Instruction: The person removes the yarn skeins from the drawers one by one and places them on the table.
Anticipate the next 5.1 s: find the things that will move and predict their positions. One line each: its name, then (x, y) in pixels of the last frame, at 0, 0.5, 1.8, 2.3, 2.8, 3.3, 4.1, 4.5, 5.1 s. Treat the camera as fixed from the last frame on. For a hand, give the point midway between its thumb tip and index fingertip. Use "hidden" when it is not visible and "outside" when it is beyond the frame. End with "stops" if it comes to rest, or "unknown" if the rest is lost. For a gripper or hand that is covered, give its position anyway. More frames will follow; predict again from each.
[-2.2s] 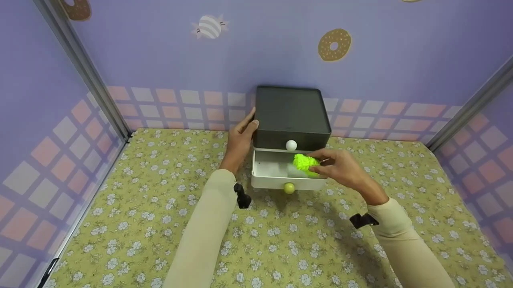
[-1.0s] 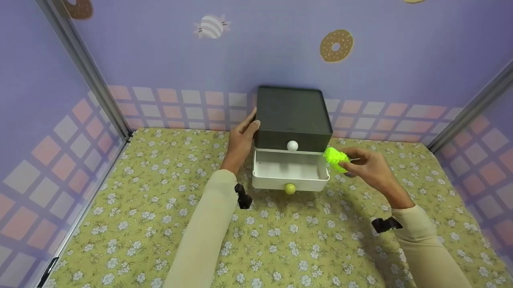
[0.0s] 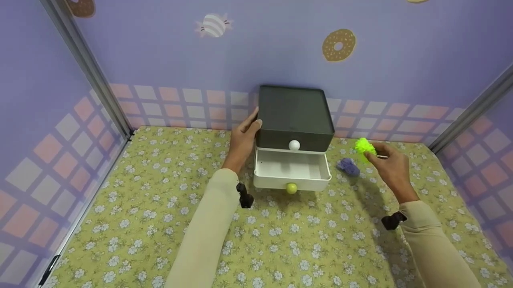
neon green yarn skein: (365, 148) (372, 147) (373, 161) (370, 163) stops
right hand: (364, 147) (371, 145) (371, 157) (369, 160) (368, 160) (371, 159) (358, 152) (349, 149) (337, 149)

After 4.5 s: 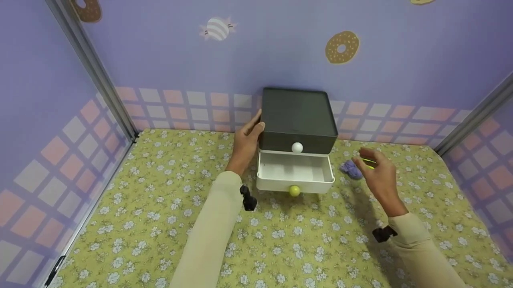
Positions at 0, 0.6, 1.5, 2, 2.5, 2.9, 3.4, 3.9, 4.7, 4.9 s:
white drawer with yellow-green knob: (295, 176) (295, 176) (295, 176) (295, 176) (295, 176) (295, 175) (294, 173) (294, 167) (293, 161) (292, 159)
right hand: (353, 151) (340, 152) (321, 168) (308, 180) (297, 187) (292, 187) (292, 186) (290, 176) (289, 164) (289, 162)

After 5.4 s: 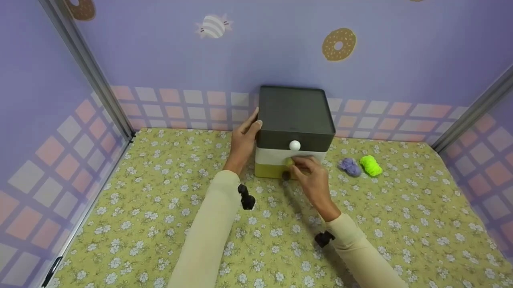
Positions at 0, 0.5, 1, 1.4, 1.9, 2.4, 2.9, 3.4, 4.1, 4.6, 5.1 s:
olive yellow drawer with dark knob: (284, 172) (284, 172) (284, 172) (284, 172) (284, 172) (284, 171) (284, 172) (284, 172) (286, 175) (287, 179) (289, 184)
right hand: (288, 159) (289, 163) (286, 169) (284, 173) (283, 173) (283, 173) (283, 173) (282, 173) (283, 180) (284, 187) (285, 193)

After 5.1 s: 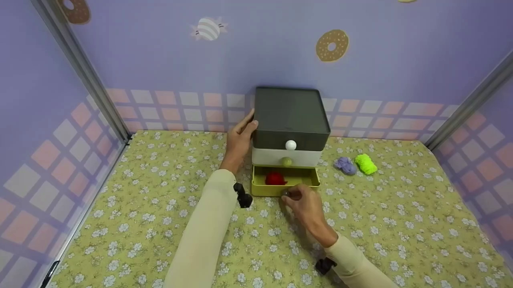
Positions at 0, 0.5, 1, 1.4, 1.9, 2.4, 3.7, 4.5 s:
right hand: (282, 192) (284, 197) (283, 201) (284, 202) (282, 189) (275, 183) (271, 183) (274, 179)

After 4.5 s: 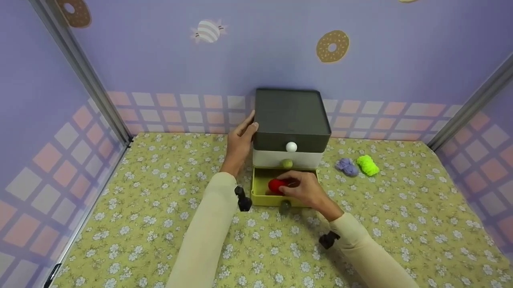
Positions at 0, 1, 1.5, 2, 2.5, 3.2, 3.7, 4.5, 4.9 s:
red yarn skein: (277, 186) (299, 178) (313, 171) (332, 164) (347, 155) (369, 151) (383, 156) (390, 161) (388, 165)
right hand: (275, 181) (298, 173) (313, 167) (331, 160) (346, 152) (366, 148) (380, 152) (388, 157) (385, 159)

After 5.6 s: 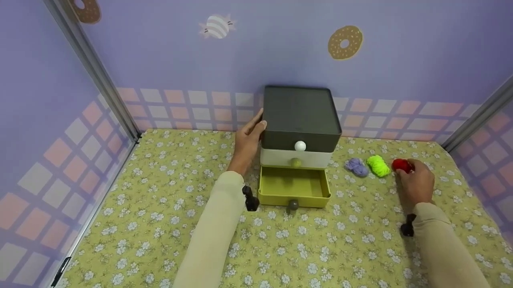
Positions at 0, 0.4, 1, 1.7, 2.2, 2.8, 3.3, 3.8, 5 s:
right hand: (399, 161) (401, 158) (381, 155) (347, 166) (323, 178) (305, 194) (296, 202) (294, 201) (291, 186)

